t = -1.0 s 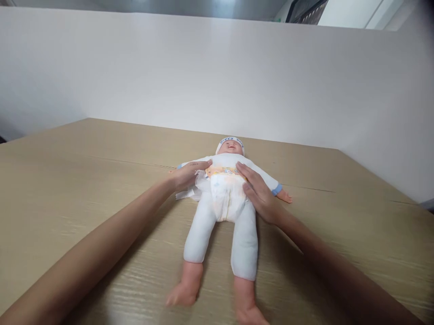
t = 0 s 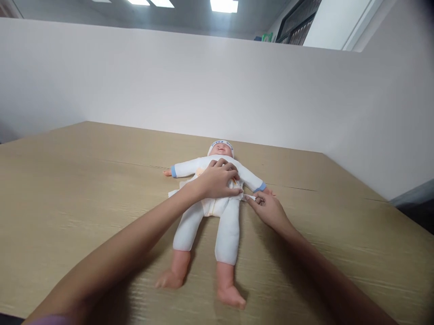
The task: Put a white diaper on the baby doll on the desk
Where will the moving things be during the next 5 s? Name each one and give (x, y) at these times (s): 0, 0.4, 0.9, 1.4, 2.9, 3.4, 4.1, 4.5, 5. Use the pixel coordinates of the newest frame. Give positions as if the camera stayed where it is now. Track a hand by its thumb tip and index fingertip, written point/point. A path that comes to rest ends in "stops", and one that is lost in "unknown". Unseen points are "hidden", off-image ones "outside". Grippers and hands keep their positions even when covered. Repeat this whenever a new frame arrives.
left hand: (242, 192)/(239, 182) (242, 197)/(240, 183) (240, 195)/(240, 180) (235, 185)/(238, 166) (200, 162)/(200, 173) (203, 168)/(199, 176) (202, 218)/(195, 223) (210, 212)/(196, 218) (207, 210)/(199, 215)
right hand: (246, 197)/(255, 203) (244, 183)/(250, 192) (235, 182)/(237, 184) (238, 199)/(232, 180) (203, 171)/(212, 177) (211, 170)/(215, 172) (225, 236)/(223, 237) (220, 225)/(222, 227) (221, 227)/(221, 221)

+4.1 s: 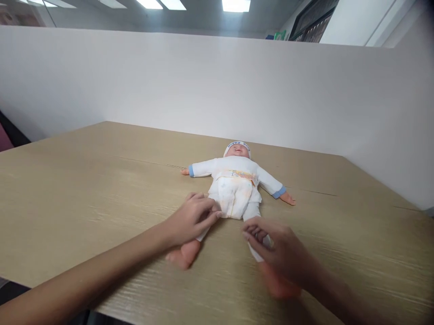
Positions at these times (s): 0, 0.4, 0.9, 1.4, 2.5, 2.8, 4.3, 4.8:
white diaper: (234, 194) (236, 194) (236, 194) (236, 197) (235, 198) (236, 197) hidden outside
baby doll in white outfit: (235, 184) (235, 184) (235, 184) (235, 184) (235, 184) (235, 184) outside outside
left hand: (224, 216)/(216, 221) (231, 211)/(216, 217) (227, 210)/(219, 213) (227, 209)/(217, 198) (226, 198)/(224, 207) (220, 200)/(217, 201) unknown
right hand: (247, 235)/(244, 237) (240, 224)/(242, 227) (241, 227)/(241, 221) (248, 215)/(255, 212) (246, 215)/(248, 216) (255, 220)/(253, 212) outside/(345, 322) outside

